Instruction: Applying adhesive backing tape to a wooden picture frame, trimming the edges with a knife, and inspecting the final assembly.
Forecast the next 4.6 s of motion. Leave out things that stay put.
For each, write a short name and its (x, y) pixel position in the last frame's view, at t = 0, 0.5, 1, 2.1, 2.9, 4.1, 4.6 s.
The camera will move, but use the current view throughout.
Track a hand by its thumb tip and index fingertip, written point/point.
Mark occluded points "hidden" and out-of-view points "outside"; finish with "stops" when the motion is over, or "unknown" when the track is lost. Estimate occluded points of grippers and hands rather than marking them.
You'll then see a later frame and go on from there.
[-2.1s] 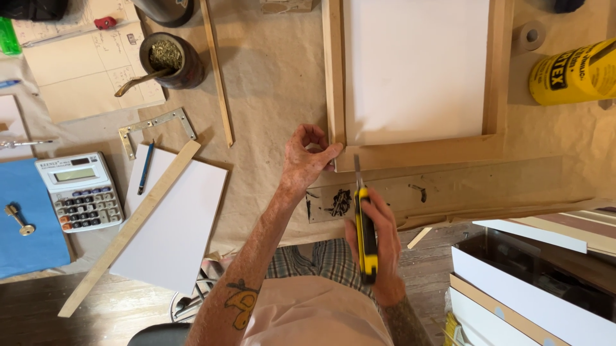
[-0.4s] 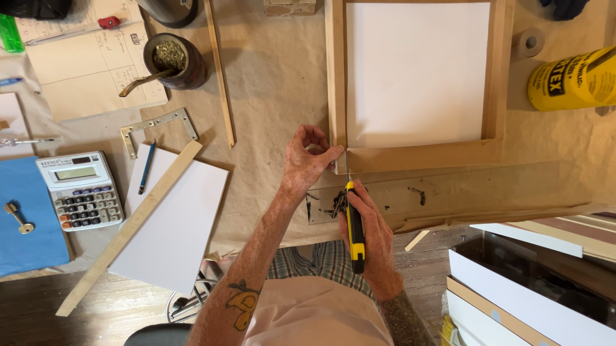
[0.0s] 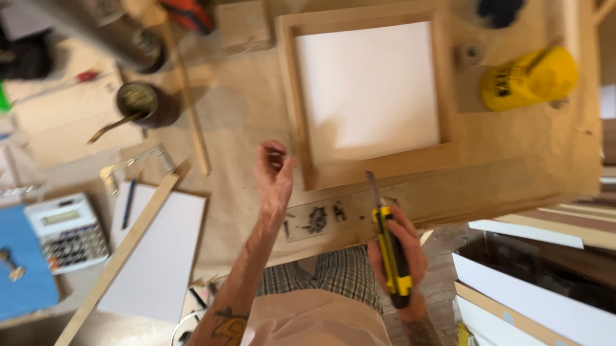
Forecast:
yellow and black utility knife: (390, 248) (495, 216) (500, 190) (493, 183) (492, 191) (493, 198) (489, 199)
left hand: (300, 158)/(291, 150) (454, 139)/(472, 124) (448, 145)/(459, 122) (457, 148)/(464, 124) stops
right hand: (370, 244)/(390, 224) (473, 212)/(482, 195) (478, 188)/(484, 170) (471, 178)/(478, 161) (469, 189)/(479, 171) (469, 195)/(480, 178) (466, 195)/(476, 178)

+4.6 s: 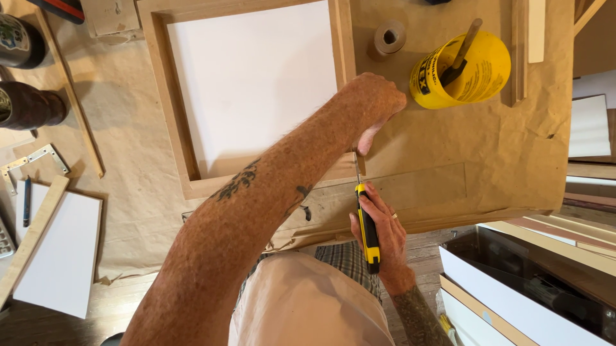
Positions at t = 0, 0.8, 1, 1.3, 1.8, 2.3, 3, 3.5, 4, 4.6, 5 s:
yellow and black utility knife: (367, 222) (366, 233) (368, 235) (407, 263) (476, 159) (466, 151) stops
left hand: (360, 152)/(375, 126) (353, 160)/(372, 122) (352, 160)/(375, 121) (352, 161)/(368, 124) (377, 124)/(390, 108) (248, 220)/(240, 198) (239, 226)/(229, 198) (233, 223)/(226, 198) (234, 224)/(225, 198) (245, 231)/(227, 200) (245, 232)/(225, 198)
right hand: (350, 214)/(359, 197) (354, 225)/(359, 210) (355, 225)/(360, 211) (391, 251)/(409, 235) (454, 172)/(463, 151) (407, 182)/(411, 170) (342, 180)/(341, 176) (323, 182)/(322, 178) (312, 181)/(311, 177) (228, 194)/(218, 189) (248, 190)/(239, 183)

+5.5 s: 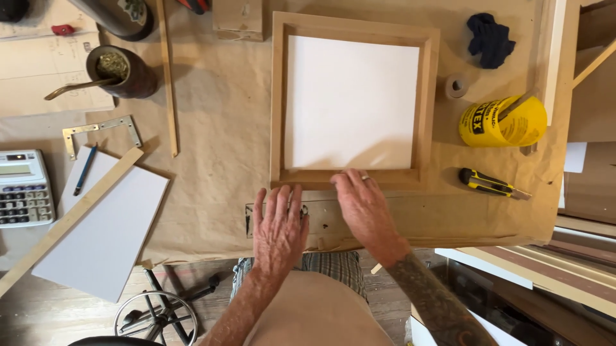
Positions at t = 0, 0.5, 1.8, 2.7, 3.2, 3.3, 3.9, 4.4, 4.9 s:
left hand: (305, 215)/(299, 187) (292, 194)/(296, 182) (287, 195)/(284, 187) (281, 197)/(278, 188) (307, 193)/(302, 186) (316, 192)/(311, 187) (319, 196)/(318, 188) (308, 190)/(303, 187) (283, 192)/(279, 190)
right hand: (342, 190)/(333, 183) (392, 199)/(397, 183) (314, 194)/(312, 180) (404, 199)/(406, 185) (375, 202)/(374, 186) (361, 201)/(361, 185) (342, 197)/(344, 184) (352, 198)/(352, 185) (391, 198)/(392, 185)

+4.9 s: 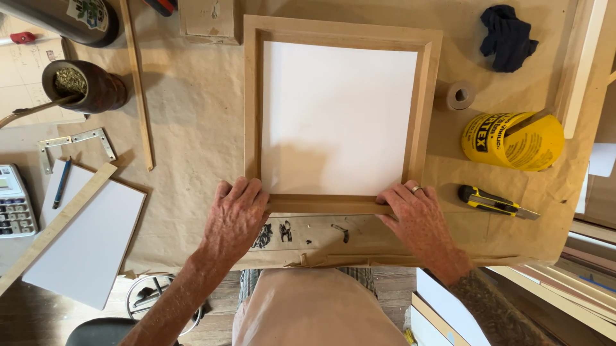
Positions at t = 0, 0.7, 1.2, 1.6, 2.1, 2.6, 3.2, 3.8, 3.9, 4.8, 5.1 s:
dark cloth rag: (506, 38) (506, 38) (506, 38) (506, 38) (492, 18) (316, 186) (272, 186) (269, 184) (270, 184) (407, 150) (415, 143)
left hand: (265, 207)/(259, 207) (254, 208)/(252, 202) (262, 212)/(248, 188) (262, 215)/(256, 194) (307, 243)/(293, 220) (323, 232)/(301, 204) (311, 233)/(299, 204) (324, 230)/(304, 203) stops
right hand: (382, 215)/(383, 202) (387, 217)/(389, 203) (283, 212)/(276, 197) (412, 160)/(415, 145) (488, 35)/(476, 18) (325, 200)/(303, 191) (272, 192)/(260, 190) (271, 191)/(258, 192) (269, 192)/(258, 192) (405, 196)/(405, 201) (416, 158)/(402, 159)

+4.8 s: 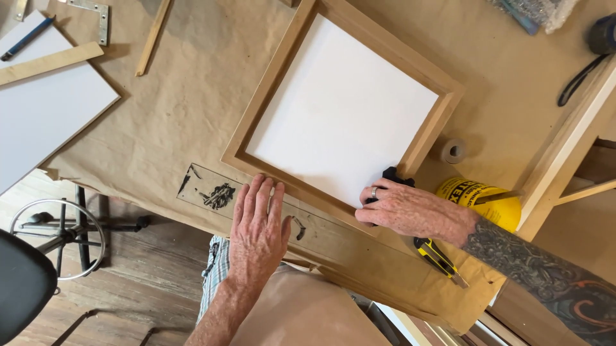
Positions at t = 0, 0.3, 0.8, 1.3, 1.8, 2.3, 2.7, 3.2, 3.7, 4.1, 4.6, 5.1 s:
dark cloth rag: (395, 180) (407, 174) (396, 210) (418, 199) (372, 232) (380, 244) (375, 234) (354, 224) (237, 162) (231, 153) (250, 133) (246, 141)
left hand: (291, 218)/(281, 185) (292, 219)/(282, 185) (289, 218)/(283, 182) (289, 214)/(282, 183) (268, 214)/(265, 189) (276, 219)/(278, 194) (252, 210)/(248, 177) (233, 208)/(229, 179) (228, 219)/(223, 194) (230, 212)/(226, 181) (236, 201)/(222, 161) (238, 201)/(225, 165)
right hand: (376, 219)/(375, 223) (403, 186)/(392, 182) (382, 223)/(378, 222) (408, 201)/(408, 191) (370, 242)/(369, 230) (381, 243)/(375, 230) (374, 240)/(366, 229) (353, 232)/(344, 223) (242, 172)/(233, 162) (245, 160)/(234, 159) (256, 146)/(251, 147) (248, 147)/(236, 146)

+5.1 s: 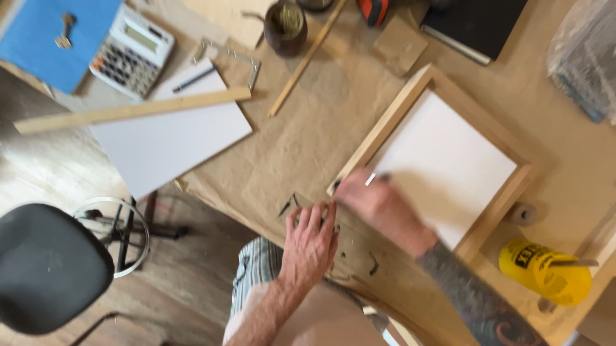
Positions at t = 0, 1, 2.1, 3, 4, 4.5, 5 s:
yellow and black utility knife: (501, 313) (501, 313) (503, 315) outside outside (525, 331) outside
dark cloth rag: (352, 183) (516, 337) (580, 236) stops
left hand: (333, 232)/(332, 200) outside/(513, 342) (470, 335)/(466, 300) outside/(463, 321) outside/(486, 344) (366, 256)/(363, 223) (357, 133)/(341, 128)
right hand: (354, 188)/(344, 186) (579, 337)/(553, 322) (477, 319)/(488, 297) (497, 343)/(487, 315) outside/(482, 331) (514, 338)/(525, 334) (495, 272)/(478, 258)

